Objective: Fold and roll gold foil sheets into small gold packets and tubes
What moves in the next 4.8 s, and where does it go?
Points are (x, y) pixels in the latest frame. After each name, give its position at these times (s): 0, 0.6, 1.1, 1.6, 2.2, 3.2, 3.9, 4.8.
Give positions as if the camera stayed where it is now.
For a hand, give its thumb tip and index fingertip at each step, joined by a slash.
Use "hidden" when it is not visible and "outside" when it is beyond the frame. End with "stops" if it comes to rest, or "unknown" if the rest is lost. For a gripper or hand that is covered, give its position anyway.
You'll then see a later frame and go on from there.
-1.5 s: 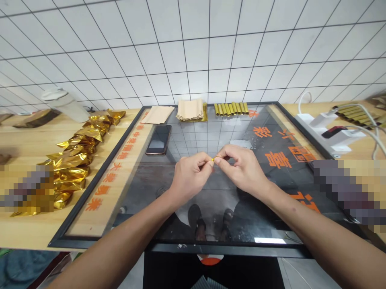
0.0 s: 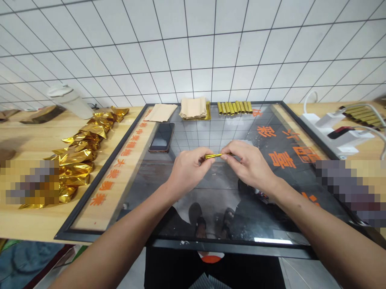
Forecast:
left hand: (212, 160)/(215, 161) (210, 156)/(209, 162) (214, 159)/(214, 163) (214, 161)/(212, 167) (215, 162)/(214, 167) (220, 162)/(211, 171) (217, 152)/(212, 156) (207, 140)/(205, 152)
right hand: (223, 155)/(222, 160) (224, 155)/(223, 160) (222, 157)/(220, 161) (222, 159)/(222, 165) (219, 161)/(220, 165) (218, 162)/(221, 169) (218, 156)/(221, 164) (219, 156)/(220, 166)

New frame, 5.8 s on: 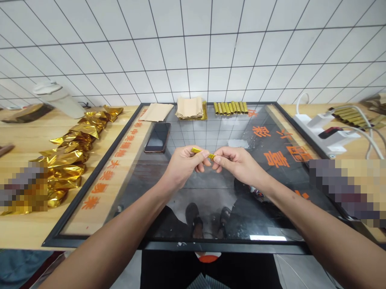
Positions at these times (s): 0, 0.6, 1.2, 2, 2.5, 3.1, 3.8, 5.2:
left hand: (213, 152)/(209, 159) (211, 150)/(206, 158) (205, 142)/(202, 153) (201, 140)/(199, 147) (201, 139)/(198, 147) (208, 147)/(203, 151) (209, 148)/(204, 153) (207, 145)/(204, 146)

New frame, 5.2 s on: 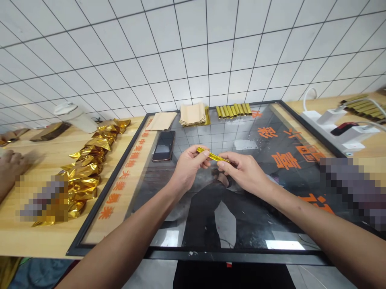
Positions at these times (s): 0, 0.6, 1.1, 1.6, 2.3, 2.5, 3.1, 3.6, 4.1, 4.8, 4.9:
folded gold foil sheet: (211, 156) (213, 154) (215, 155) (218, 154) (220, 157) (211, 154) (208, 154) (212, 157) (215, 157) stops
left hand: (212, 152)/(209, 151) (211, 154)/(210, 153) (211, 152)/(210, 150) (212, 153)/(209, 152) (217, 165)/(220, 167) (219, 161)/(218, 162) (219, 157)/(218, 159) (222, 160)/(223, 165) (219, 157)/(217, 160) (209, 154)/(207, 150) (212, 154)/(209, 149)
right hand: (219, 162)/(215, 165) (222, 158)/(220, 158) (225, 155)/(223, 156) (228, 149)/(225, 149) (225, 157)/(225, 147) (221, 165)/(221, 143) (224, 163)/(217, 153) (226, 160)/(218, 157) (227, 159)/(219, 158) (226, 155)/(222, 152) (227, 154)/(223, 152)

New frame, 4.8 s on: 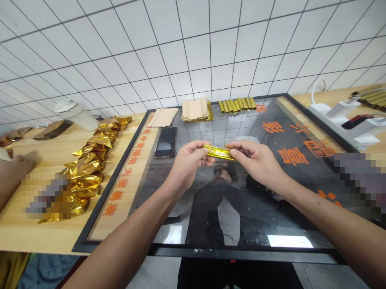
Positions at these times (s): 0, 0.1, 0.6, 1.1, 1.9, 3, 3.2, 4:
left hand: (213, 150)/(211, 146) (216, 150)/(212, 145) (228, 159)/(223, 145) (224, 155)/(217, 143) (216, 148)/(211, 147) (221, 157)/(220, 156) (220, 156)/(222, 156) (222, 151)/(221, 155)
right hand: (231, 151)/(226, 148) (231, 150)/(227, 148) (231, 149)/(226, 150) (231, 148)/(227, 148) (234, 146)/(233, 136) (229, 152)/(233, 149) (227, 154)/(231, 152) (227, 154)/(228, 153)

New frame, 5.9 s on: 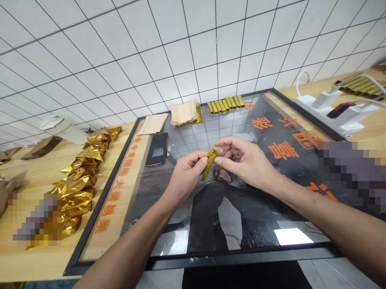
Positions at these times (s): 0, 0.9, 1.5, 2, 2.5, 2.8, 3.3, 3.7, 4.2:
folded gold foil sheet: (209, 163) (211, 164) (205, 162) (209, 157) (214, 158) (207, 153) (208, 155) stops
left hand: (210, 158)/(214, 160) (212, 159)/(213, 158) (208, 158)/(198, 142) (205, 155)/(198, 147) (203, 155)/(200, 153) (198, 150)/(195, 149) (202, 151)/(199, 151) (203, 153)/(201, 151) (207, 155)/(206, 150)
right hand: (216, 160)/(215, 149) (218, 156)/(220, 155) (213, 165)/(213, 150) (215, 154)/(217, 155) (218, 149)/(219, 153) (224, 151)/(220, 144) (222, 160)/(218, 158) stops

